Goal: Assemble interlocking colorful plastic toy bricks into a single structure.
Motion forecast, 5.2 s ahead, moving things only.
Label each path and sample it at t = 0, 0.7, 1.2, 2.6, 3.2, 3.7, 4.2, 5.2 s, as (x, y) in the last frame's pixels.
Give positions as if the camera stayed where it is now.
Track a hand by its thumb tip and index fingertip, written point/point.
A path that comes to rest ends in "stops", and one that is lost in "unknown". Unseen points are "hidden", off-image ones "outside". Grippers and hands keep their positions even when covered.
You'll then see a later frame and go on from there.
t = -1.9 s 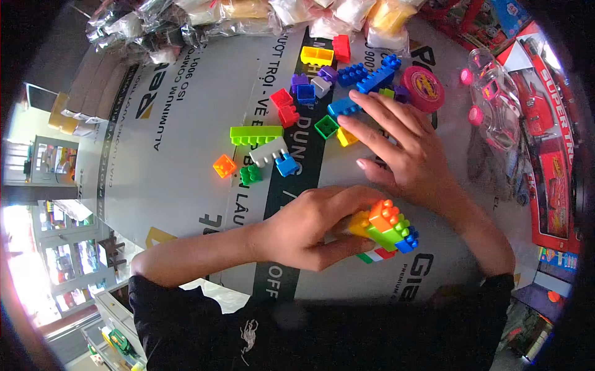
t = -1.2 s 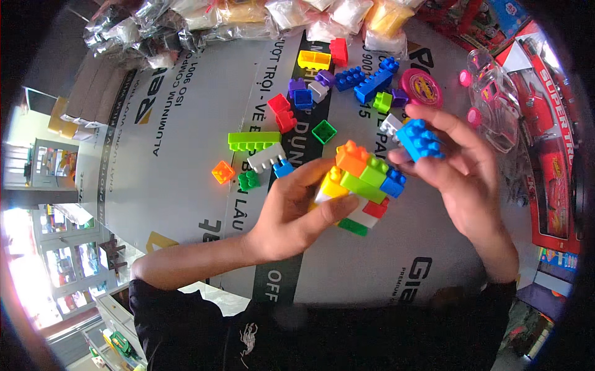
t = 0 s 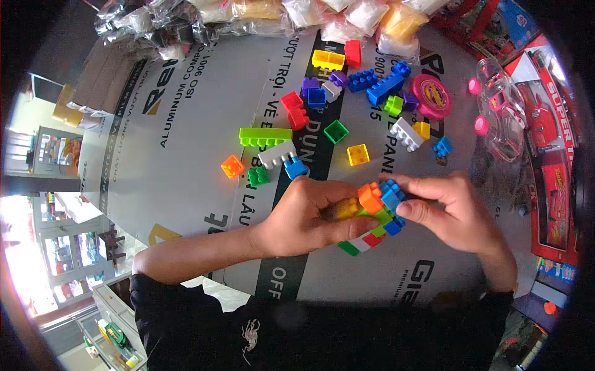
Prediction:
multicolored brick structure: (370, 219) (375, 214) (375, 212) (371, 227) (379, 242) (380, 235) stops
long light blue brick: (392, 196) (398, 197) (400, 191) (391, 215) (398, 237) (398, 228) stops
small light blue brick: (443, 147) (444, 153) (433, 156) (401, 206) (410, 231) (411, 221) stops
small purple brick: (338, 79) (338, 79) (338, 79) (338, 79) (337, 86) (424, 166) (420, 178) (412, 199)
small white brick: (331, 91) (331, 91) (331, 91) (331, 91) (329, 91) (437, 151) (416, 165) (387, 143)
left hand: (369, 230)/(366, 203) (370, 229)/(365, 206) (371, 223)/(368, 201) (364, 235)/(360, 207) (369, 258)/(372, 229) (368, 251)/(368, 224) (366, 251)/(369, 221) (364, 251)/(364, 225)
right hand: (397, 211)/(388, 191) (446, 154)/(443, 136) (434, 171)/(425, 146) (403, 216)/(403, 195) (350, 97)/(330, 77) (433, 173)/(425, 124) (426, 173)/(400, 142) (416, 208)/(398, 170)

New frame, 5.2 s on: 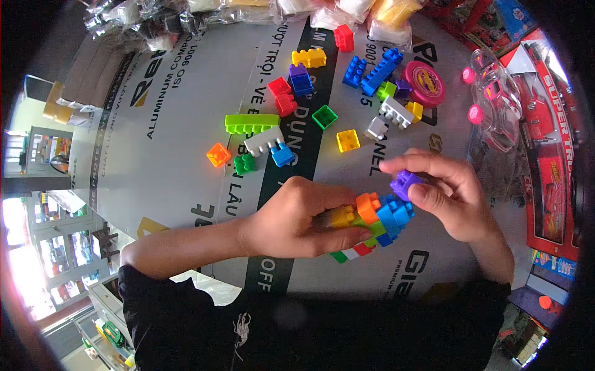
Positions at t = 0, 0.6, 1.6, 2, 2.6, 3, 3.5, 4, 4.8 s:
multicolored brick structure: (372, 225) (372, 229) (370, 237) (374, 226) (380, 225) (378, 216) (376, 204) (368, 193) (371, 184)
long light blue brick: (390, 219) (390, 225) (389, 235) (393, 223) (398, 223) (397, 213) (392, 201) (381, 184) (384, 180)
small light blue brick: (403, 213) (404, 219) (402, 231) (407, 218) (412, 217) (411, 207) (406, 193) (395, 173) (396, 169)
small purple brick: (405, 185) (398, 193) (395, 212) (399, 198) (404, 199) (400, 187) (393, 174) (379, 154) (379, 150)
small lime green brick: (386, 90) (386, 90) (386, 90) (386, 90) (398, 101) (404, 108) (411, 116) (433, 133) (413, 178)
long white brick: (396, 112) (396, 112) (396, 112) (396, 112) (396, 112) (407, 124) (388, 117) stops
left hand: (356, 241)/(356, 214) (359, 243)/(361, 215) (365, 249)/(353, 225) (366, 245)/(361, 217) (363, 244)/(362, 212) (364, 237)/(362, 202) (367, 222)/(356, 197) (359, 207)/(353, 181) (360, 207)/(356, 173)
right hand: (410, 195)/(390, 156) (409, 197)/(418, 190) (399, 225)/(391, 200) (411, 178)/(395, 179) (414, 123)/(405, 94) (426, 128)/(405, 106) (423, 127)/(407, 101) (431, 147)/(440, 132) (418, 189)/(412, 136)

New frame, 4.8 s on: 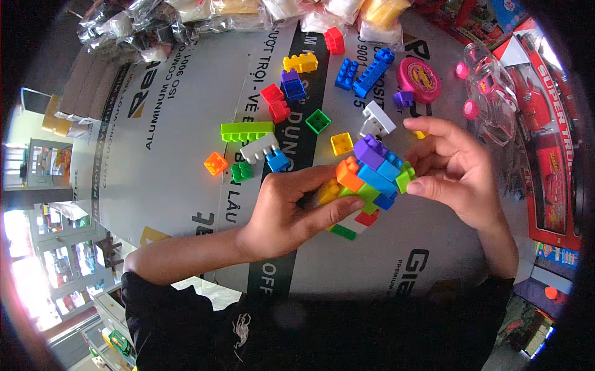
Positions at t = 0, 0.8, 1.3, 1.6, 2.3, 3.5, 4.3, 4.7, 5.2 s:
multicolored brick structure: (364, 185) (363, 203) (363, 187) (364, 187) (362, 197) (364, 197) (370, 204) stops
long light blue brick: (377, 181) (378, 199) (374, 181) (375, 182) (375, 192) (377, 191) (380, 199) (379, 201) (376, 201)
small light blue brick: (390, 169) (392, 191) (386, 169) (388, 172) (389, 184) (391, 181) (393, 192) (392, 193) (389, 194)
small purple brick: (370, 151) (380, 171) (368, 150) (370, 152) (374, 163) (374, 161) (382, 172) (381, 174) (377, 173)
small lime green brick: (405, 177) (404, 203) (403, 180) (404, 181) (400, 195) (403, 195) (402, 204) stops
long red brick: (335, 41) (335, 41) (335, 41) (335, 41) (335, 41) (335, 41) (332, 43) (386, 51) (406, 178)
left hand: (355, 209)/(350, 175) (355, 222)/(350, 190) (354, 210)/(349, 173) (355, 210)/(351, 173) (355, 217)/(350, 186) (354, 213)/(348, 193) (352, 227)/(345, 198) stops
right hand: (412, 188)/(404, 135) (409, 215)/(396, 153) (406, 192)/(396, 168) (407, 191)/(401, 169) (403, 204)/(400, 191) (430, 272)/(378, 140) (338, 36)/(320, 26) (397, 68)/(384, 44) (414, 199)/(410, 178)

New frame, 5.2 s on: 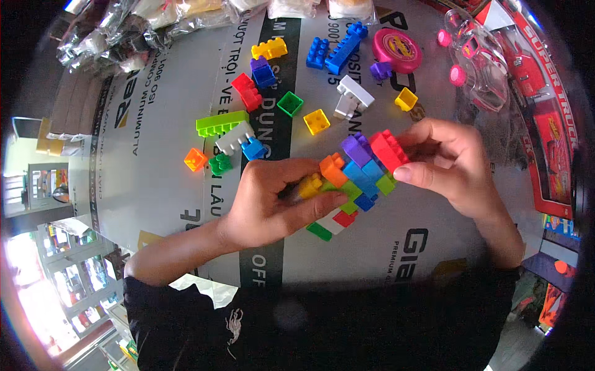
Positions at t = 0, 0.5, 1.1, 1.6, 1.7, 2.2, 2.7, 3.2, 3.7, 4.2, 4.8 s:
multicolored brick structure: (353, 184) (353, 188) (357, 204) (360, 195) (357, 189) (348, 166) (351, 174) (357, 180) (369, 211) (367, 206) (365, 214)
long light blue brick: (361, 180) (360, 187) (368, 203) (367, 195) (366, 188) (355, 166) (357, 168) (363, 177) (371, 214) (372, 209) (371, 217)
small light blue brick: (374, 171) (373, 180) (380, 199) (380, 190) (379, 181) (369, 156) (370, 159) (376, 168) (385, 211) (385, 205) (384, 214)
small purple brick: (358, 149) (362, 157) (375, 177) (372, 167) (368, 159) (347, 135) (351, 137) (359, 145) (381, 190) (378, 182) (381, 192)
small lime green brick: (386, 184) (385, 193) (383, 215) (385, 205) (387, 197) (388, 169) (387, 174) (391, 184) (389, 226) (389, 218) (385, 228)
long red brick: (390, 152) (386, 160) (393, 189) (392, 176) (391, 166) (379, 139) (379, 144) (385, 154) (397, 202) (396, 194) (397, 206)
small red brick: (244, 84) (244, 84) (244, 84) (366, 72) (395, 82) (390, 110) (393, 127) (399, 141) (412, 196) (410, 186) (411, 206)
small yellow brick: (405, 99) (405, 99) (405, 99) (405, 99) (405, 99) (405, 99) (405, 99) (405, 99) (405, 99) (407, 137) (406, 180)
left hand: (338, 207)/(332, 177) (338, 208)/(329, 187) (338, 220)/(338, 191) (335, 217)/(333, 189) (338, 210)/(330, 185) (332, 195)/(326, 157) (333, 191)/(329, 170) (336, 203)/(330, 176) (339, 237)/(342, 200) (340, 232)/(343, 194) (337, 238)/(340, 201)
right hand: (400, 173)/(394, 151) (391, 182)/(390, 171) (266, 64)/(235, 67) (375, 92)/(357, 66) (401, 104)/(391, 67) (398, 127)/(384, 99) (404, 133)/(397, 112) (409, 133)/(403, 118) (417, 116)/(410, 84) (420, 145)/(407, 121) (412, 205)/(391, 170)

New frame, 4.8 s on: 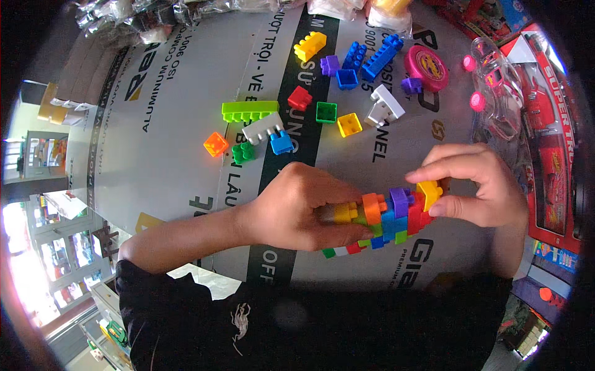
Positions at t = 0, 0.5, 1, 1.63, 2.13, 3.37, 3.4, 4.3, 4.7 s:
multicolored brick structure: (383, 221) (378, 222) (375, 201) (389, 191) (384, 186) (381, 194) (381, 195) (385, 199) (386, 199)
long light blue brick: (389, 224) (383, 227) (387, 200) (394, 189) (397, 182) (391, 193) (392, 195) (391, 200) (392, 201)
small light blue brick: (401, 224) (395, 225) (401, 195) (408, 185) (409, 176) (405, 188) (405, 190) (404, 197) (405, 195)
small purple brick: (401, 202) (395, 205) (393, 172) (397, 162) (397, 153) (395, 165) (396, 167) (397, 174) (398, 173)
small white brick: (377, 114) (377, 114) (377, 114) (377, 114) (377, 114) (377, 114) (377, 114) (377, 114) (410, 127)
small lime green brick: (401, 237) (394, 239) (406, 212) (417, 201) (420, 193) (413, 206) (412, 208) stops
long red brick: (415, 217) (408, 217) (413, 187) (419, 174) (420, 165) (417, 179) (417, 181) (415, 188) (416, 187)
small red brick: (426, 218) (419, 220) (425, 185) (431, 170) (432, 161) (429, 177) (429, 180) stops
small yellow brick: (429, 194) (419, 197) (417, 158) (420, 144) (418, 136) (422, 148) (421, 151) (421, 161) (423, 162)
left hand: (354, 241)/(361, 206) (356, 235)/(355, 212) (349, 162)/(351, 193) (371, 210)/(364, 185) (364, 173)/(361, 175) (359, 179)/(359, 178) (360, 181)/(360, 180) (362, 189)/(356, 191) (362, 191)/(355, 187)
right hand: (431, 218)/(415, 183) (420, 219)/(410, 190) (421, 171)/(418, 147) (430, 156)/(421, 130) (433, 137)/(428, 88) (429, 156)/(431, 134) (427, 161)/(432, 140) (406, 128)/(404, 90) (399, 139)/(409, 117)

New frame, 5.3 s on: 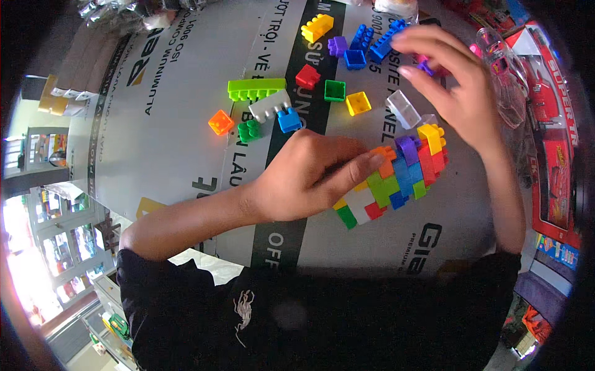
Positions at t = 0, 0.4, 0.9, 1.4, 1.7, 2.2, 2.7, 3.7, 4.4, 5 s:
multicolored brick structure: (394, 176) (396, 170) (396, 178) (409, 188) (405, 242) (407, 202) (362, 125) (398, 178) (400, 242) (415, 213)
long light blue brick: (403, 176) (406, 169) (404, 179) (411, 192) (405, 252) (412, 212) (364, 129) hidden hidden hidden
small light blue brick: (416, 173) (419, 163) (416, 175) (424, 190) (418, 251) (424, 205) (368, 111) hidden hidden hidden
small purple brick: (408, 150) (409, 140) (409, 153) (419, 166) (420, 230) (415, 180) (334, 104) (365, 173) (380, 224) (393, 205)
small lime green brick: (419, 189) (426, 181) (420, 191) (429, 205) (419, 263) (432, 218) (398, 111) hidden hidden hidden
long red brick: (427, 164) (430, 155) (427, 166) (437, 182) (432, 242) (437, 191) (369, 90) hidden hidden hidden
small red brick: (440, 160) (444, 148) (439, 162) (451, 179) (446, 245) (452, 189) (369, 66) (429, 185) (423, 263) (447, 222)
small yellow brick: (431, 138) (432, 125) (431, 140) (445, 155) (448, 225) (443, 164) (334, 63) (393, 180) (401, 244) (423, 203)
small dark green brick: (335, 91) (335, 91) (335, 91) (335, 91) (335, 91) (457, 37) (424, 61) (456, 180) (440, 274) (460, 236)
small dark blue brick: (354, 59) (374, 64) (455, 97) (422, 85) (422, 85) (422, 85) (422, 85) (422, 85) (422, 85) hidden
left hand: (373, 166)/(367, 164) (375, 160)/(370, 161) (375, 165)/(367, 167) (380, 210)/(380, 177) (375, 264)/(378, 233) (384, 228)/(375, 200) (342, 157)/(337, 123) (363, 186)/(368, 150) (362, 233)/(392, 209) (366, 232)/(385, 204)
right hand: (407, 64)/(402, 50) (389, 75)/(376, 49) (458, 110)/(454, 84) (430, 112)/(433, 78) (368, 149)/(353, 101) (460, 60)/(461, 33) (453, 68)/(441, 56) (458, 190)/(468, 154) (441, 69)/(433, 55) (414, 111)/(393, 84)

